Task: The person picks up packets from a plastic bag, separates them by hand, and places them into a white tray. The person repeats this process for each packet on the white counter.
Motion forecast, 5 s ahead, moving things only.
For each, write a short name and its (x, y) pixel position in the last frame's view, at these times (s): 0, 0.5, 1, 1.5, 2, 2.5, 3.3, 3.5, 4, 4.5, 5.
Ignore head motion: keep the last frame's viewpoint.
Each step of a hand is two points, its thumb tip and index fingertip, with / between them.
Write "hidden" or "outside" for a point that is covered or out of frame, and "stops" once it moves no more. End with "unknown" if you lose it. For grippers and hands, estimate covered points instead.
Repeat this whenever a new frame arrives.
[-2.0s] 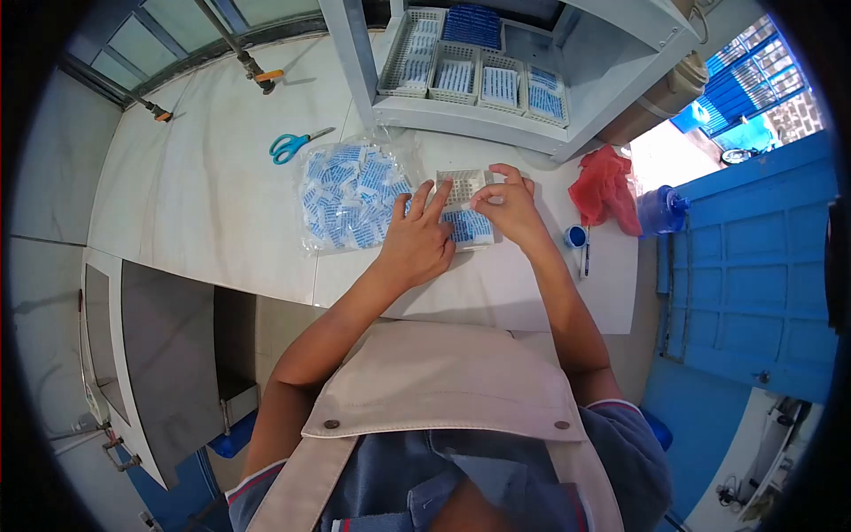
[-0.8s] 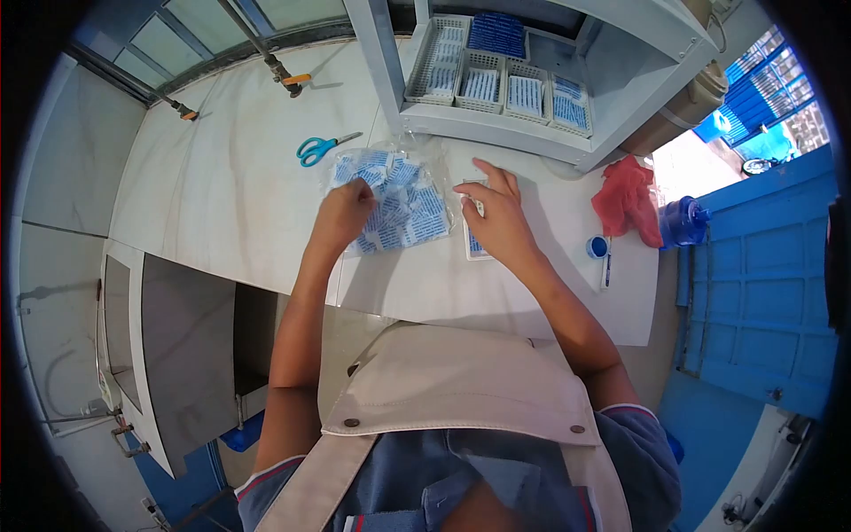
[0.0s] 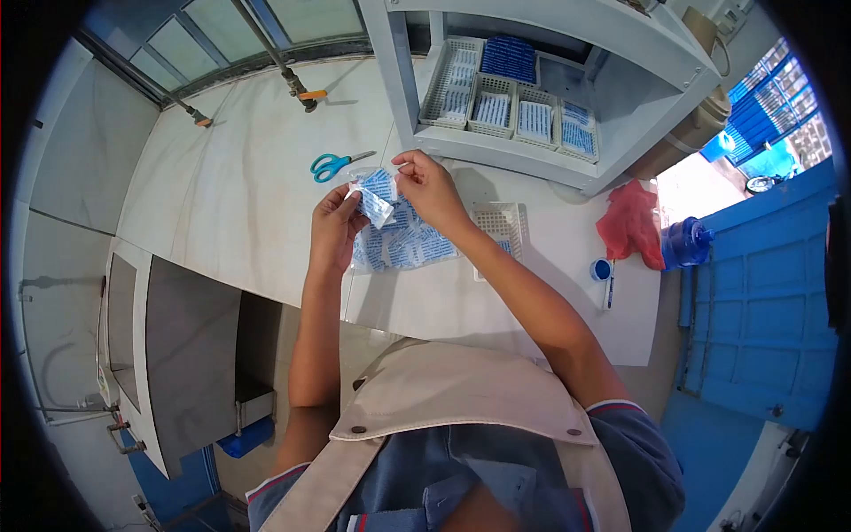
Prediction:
clear plastic bag of packets: (403, 237) (391, 214) stops
bunch of blue-and-white packets: (376, 197) (382, 201) (402, 201) (420, 206) (436, 220) (435, 224) (489, 219) (485, 220) (490, 234) (504, 241) (508, 248)
blue-and-white packet: hidden hidden hidden (439, 198) (494, 245) (494, 258) hidden hidden hidden hidden hidden
left hand: (359, 191)/(364, 186) (366, 198)/(366, 184) (389, 201)/(387, 179) (412, 204)/(408, 179) (423, 219)/(425, 196) (426, 218)/(425, 199) (465, 208)/(471, 206) (466, 210)/(469, 204) (480, 218)/(485, 207) (488, 221)/(494, 213) (500, 225)/(502, 210)
right hand: (390, 182)/(394, 162) (399, 183)/(402, 174) (425, 191)/(423, 178) (454, 202)/(450, 188) (505, 254)/(506, 244) (495, 269)/(503, 276) (522, 211)/(520, 206) (519, 211)/(517, 206) (510, 220)/(508, 211) (525, 220)/(518, 214) (517, 229)/(511, 223)

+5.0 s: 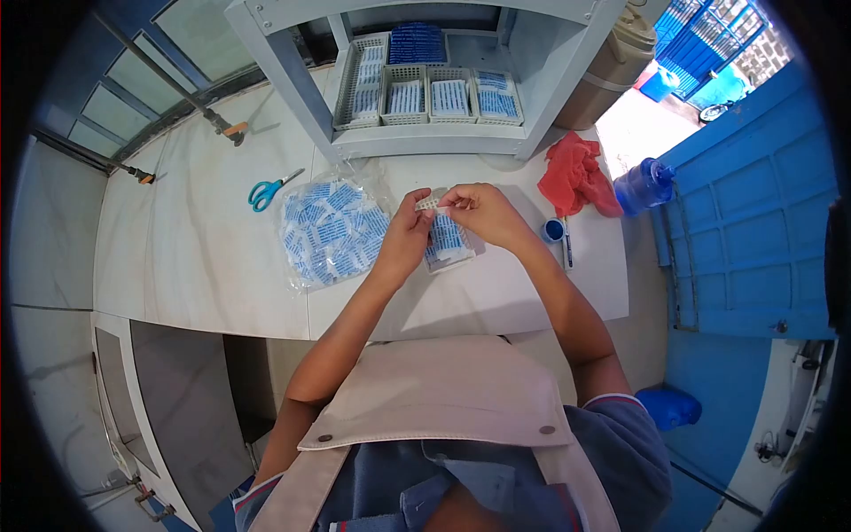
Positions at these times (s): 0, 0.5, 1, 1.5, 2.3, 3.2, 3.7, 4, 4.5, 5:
white perforated tray: (448, 237) (448, 237) (427, 232) (406, 237) (429, 229) stops
blue-and-white packet: hidden hidden hidden hidden (294, 230) (391, 213) (442, 227) (441, 239) (438, 243) hidden
left hand: (429, 211)/(430, 196) (367, 225)/(369, 213) (314, 244)/(316, 231) (328, 239)/(317, 217) (295, 233)/(295, 228) (374, 214)/(383, 209) (437, 237)/(431, 222) (376, 245)/(367, 225) (325, 247)/(321, 232) (351, 239)/(342, 218)
right hand: (449, 210)/(442, 206) (457, 229)/(445, 220) (450, 230)/(432, 220) (433, 215)/(417, 204) (327, 209)/(323, 201) (400, 207)/(398, 185) (444, 209)/(436, 200) (445, 227)/(441, 219) (450, 235)/(438, 223) (374, 223)/(361, 218)

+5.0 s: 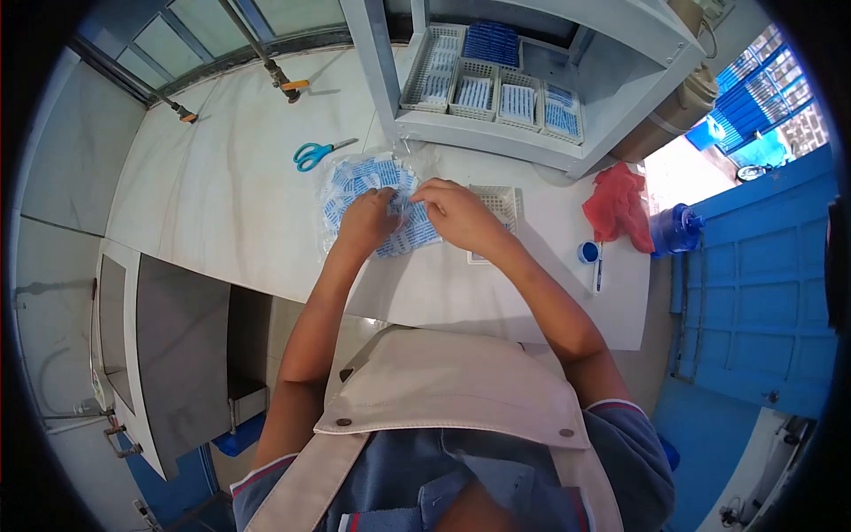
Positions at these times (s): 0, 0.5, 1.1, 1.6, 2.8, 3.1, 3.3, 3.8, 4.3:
blue-and-white packet: hidden hidden (353, 188) (358, 180) (496, 226) (488, 234) (490, 237) hidden hidden
blue-and-white packet: hidden hidden hidden hidden hidden (348, 195) (334, 193) (492, 232) (496, 234)
left hand: (396, 217)/(390, 195) (369, 202)/(361, 199) (338, 192)/(340, 198) (348, 197)/(346, 185) (357, 205)/(356, 188) (336, 200)/(340, 185) (318, 195)/(320, 183) (481, 214)/(493, 193) (487, 232)/(505, 214)
right hand: (427, 205)/(415, 199) (410, 192)/(402, 184) (367, 183)/(369, 182) (366, 171)/(362, 164) (503, 202)/(505, 202) (492, 220)/(490, 215) (509, 213)/(505, 207) (509, 223)/(506, 216) (511, 219)/(510, 216)

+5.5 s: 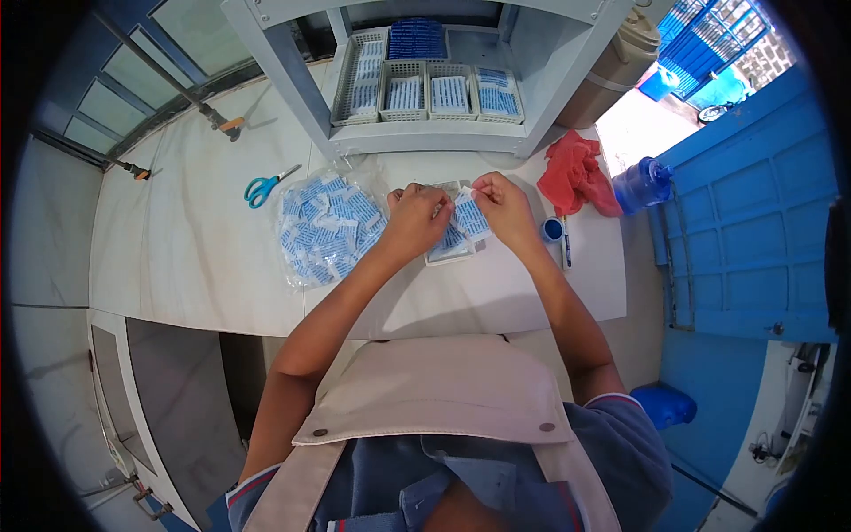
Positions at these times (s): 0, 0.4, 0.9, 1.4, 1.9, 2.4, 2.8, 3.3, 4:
blue-and-white packet: (467, 215) (465, 219) (444, 238) (449, 231) hidden hidden hidden hidden hidden
left hand: (450, 214)/(446, 211) (430, 228)/(433, 214) (424, 235)/(427, 232) (443, 230)/(439, 212) (437, 232)/(432, 212) (448, 226)/(451, 206) (433, 224)/(440, 213) (431, 228)/(430, 206) (408, 182)/(408, 186)
right hand: (474, 193)/(475, 188) (476, 198)/(475, 191) (453, 224)/(454, 220) (464, 212)/(462, 210) (465, 220)/(457, 217) (479, 230)/(469, 220) (466, 242)/(468, 238) (463, 218)/(459, 210) (459, 212)/(455, 205)

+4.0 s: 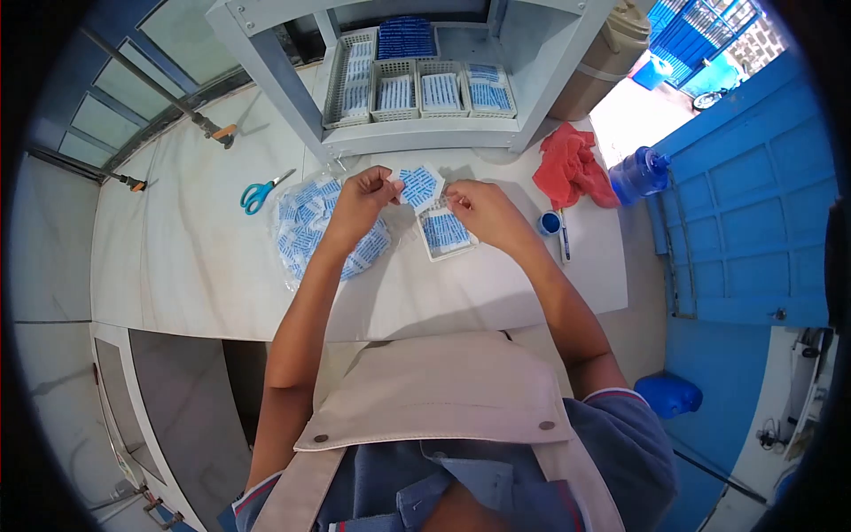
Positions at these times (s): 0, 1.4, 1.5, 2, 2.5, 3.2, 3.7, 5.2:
white perforated tray: (445, 225) (445, 225) (445, 225) (445, 225) (445, 225) (452, 214) (446, 209) (421, 221)
blue-and-white packet: (419, 188) (424, 203) (422, 207) (446, 195) (452, 228) (450, 229) hidden hidden
left hand: (401, 182)/(402, 185) (409, 210)/(408, 204) (407, 206)/(408, 194) (441, 193)/(443, 176) (443, 218)/(448, 208) (434, 226)/(433, 209) (433, 230)/(428, 206) (313, 236)/(302, 230)
right hand: (455, 209)/(450, 202) (444, 193)/(431, 187) (445, 198)/(431, 191) (461, 201)/(455, 182) (480, 234)/(475, 221) (457, 243)/(462, 231) (455, 219)/(447, 199) (343, 196)/(339, 196)

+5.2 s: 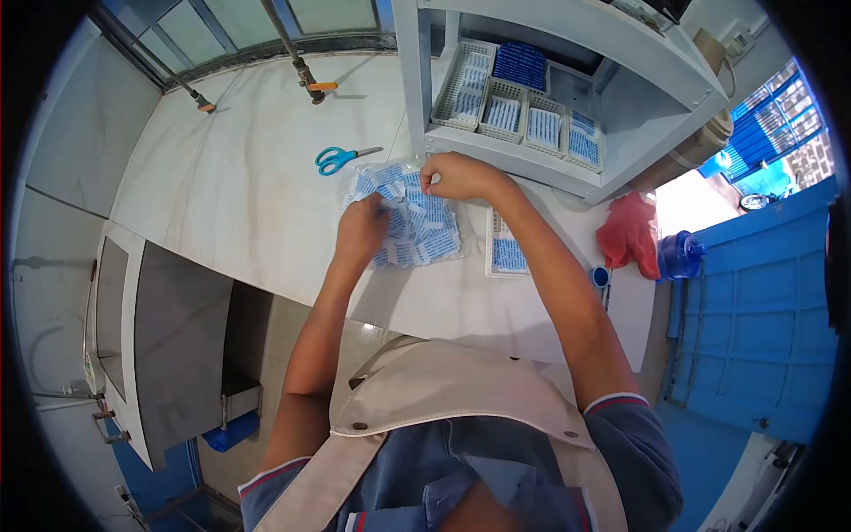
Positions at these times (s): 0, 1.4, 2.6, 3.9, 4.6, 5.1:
clear plastic bag of packets: (408, 213) (420, 245) stops
bunch of blue-and-white packets: (388, 199) (405, 202) (420, 201) (425, 212) (427, 208) (417, 201)
blue-and-white packet: hidden hidden hidden (448, 191) (442, 210) (435, 210)
left hand: (389, 217)/(379, 208) (396, 198)/(394, 179) (426, 205)/(409, 168) (428, 208)/(425, 167) stops
right hand: (434, 190)/(429, 189) (427, 193)/(424, 176) (443, 186)/(442, 174) (460, 171)/(453, 166) (443, 193)/(438, 189) (446, 190)/(439, 181)

